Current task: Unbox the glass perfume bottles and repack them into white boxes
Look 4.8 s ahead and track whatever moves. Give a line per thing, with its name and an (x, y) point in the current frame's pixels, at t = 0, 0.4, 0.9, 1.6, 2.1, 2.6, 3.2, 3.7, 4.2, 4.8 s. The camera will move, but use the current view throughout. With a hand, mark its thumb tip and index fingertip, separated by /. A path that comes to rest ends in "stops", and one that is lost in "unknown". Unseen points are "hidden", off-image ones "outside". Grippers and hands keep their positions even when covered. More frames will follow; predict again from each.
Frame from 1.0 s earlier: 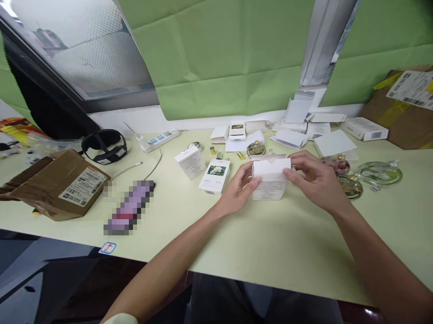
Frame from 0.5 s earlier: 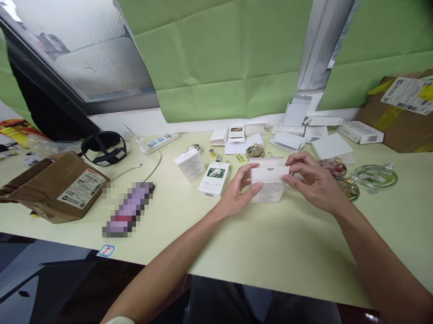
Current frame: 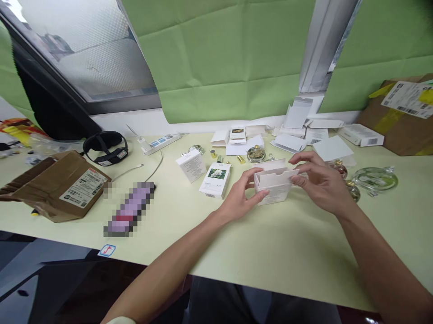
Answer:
white printed perfume box: (273, 184) (269, 183) (260, 182) (259, 183) (261, 185) (261, 186) (262, 186) (263, 186) (265, 186) (264, 180)
white cardboard insert: hidden (318, 105) (298, 148) (270, 134) (267, 148) (264, 152) (268, 154) (270, 159) (265, 168) (265, 165)
left hand: (268, 194)/(264, 171) (264, 189)/(259, 168) (260, 187)/(254, 173) (257, 183)/(245, 163) (260, 184)/(244, 165) (261, 184)/(243, 168) (261, 185)/(244, 170) (262, 186)/(246, 169) (260, 182)/(250, 170) (256, 181)/(249, 166)
right hand: (293, 179)/(293, 180) (351, 99)/(358, 103) (303, 118)/(311, 124) (295, 129)/(293, 115) (272, 137)/(262, 129) (263, 141)/(254, 136) (273, 143)/(262, 134) (270, 153)/(266, 152) (263, 155)/(257, 160) (275, 154)/(263, 146)

